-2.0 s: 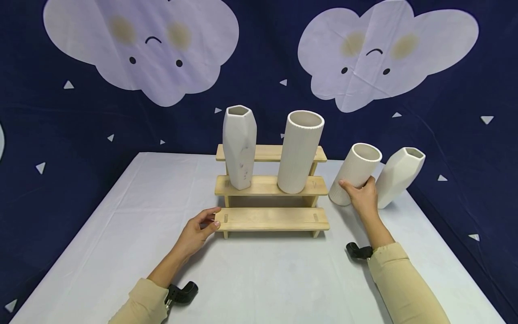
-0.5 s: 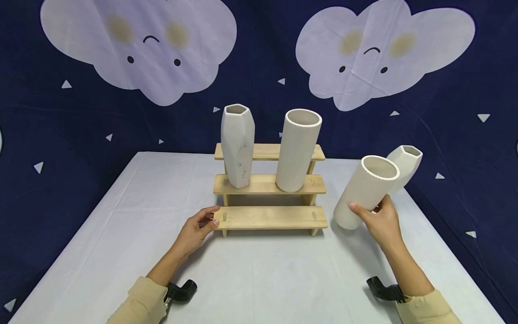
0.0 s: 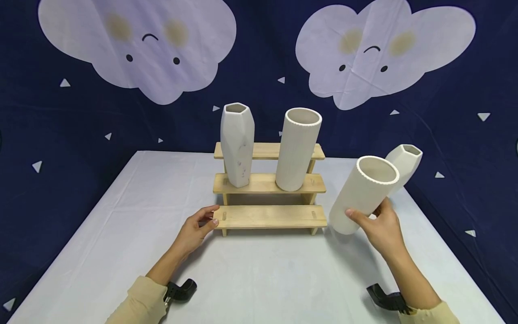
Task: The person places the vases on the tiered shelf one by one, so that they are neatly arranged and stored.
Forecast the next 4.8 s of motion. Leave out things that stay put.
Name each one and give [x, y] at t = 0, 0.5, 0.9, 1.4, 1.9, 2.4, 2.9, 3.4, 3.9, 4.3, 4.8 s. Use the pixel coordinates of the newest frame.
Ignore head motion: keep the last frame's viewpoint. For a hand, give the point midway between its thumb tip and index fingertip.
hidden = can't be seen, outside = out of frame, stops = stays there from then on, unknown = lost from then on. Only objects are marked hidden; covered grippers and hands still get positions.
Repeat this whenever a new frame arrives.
white ribbed cylindrical vase: [363, 195] [347, 198] [327, 201] [305, 200] [286, 199] [267, 197] [254, 196] [246, 194] [242, 191] stops
right hand: [358, 202] [340, 204] [323, 208] [301, 208] [281, 207] [264, 204] [253, 202] [247, 201] [243, 197] stops

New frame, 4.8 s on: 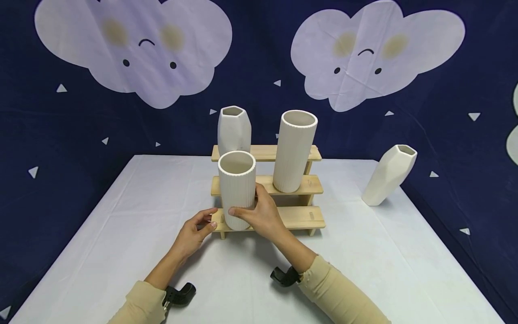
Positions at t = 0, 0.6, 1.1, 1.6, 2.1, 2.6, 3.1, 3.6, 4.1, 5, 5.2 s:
right hand: [239, 197] [242, 198] [256, 200] [275, 203] [293, 207] [310, 209] [330, 205] [348, 201] [367, 199] [390, 194] [392, 193]

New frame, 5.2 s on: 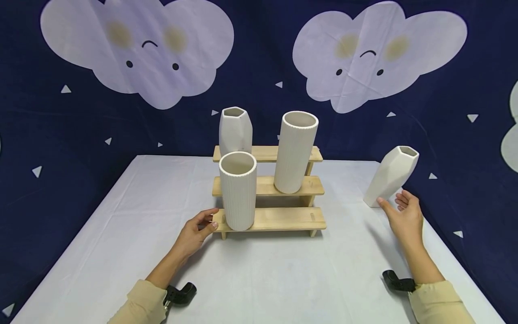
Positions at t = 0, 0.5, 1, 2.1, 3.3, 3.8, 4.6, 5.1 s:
white faceted vase: [392, 176] [392, 176] [392, 176] [391, 176] [392, 176] [393, 179] [388, 182] [380, 186]
right hand: [394, 195] [395, 189] [396, 183] [391, 183] [387, 185] [388, 188] [381, 193] [372, 198]

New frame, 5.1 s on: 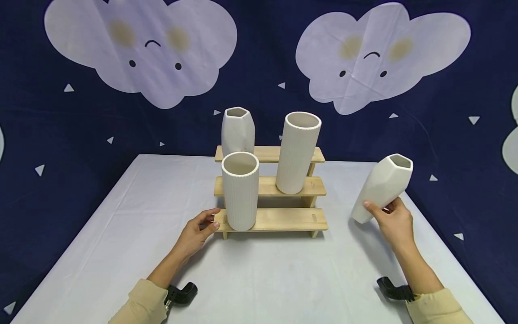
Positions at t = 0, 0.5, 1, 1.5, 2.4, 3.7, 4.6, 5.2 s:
white faceted vase: [383, 188] [375, 190] [363, 190] [346, 192] [319, 193] [304, 192] [299, 192] [299, 193]
right hand: [374, 199] [365, 202] [353, 204] [337, 205] [312, 206] [301, 204] stops

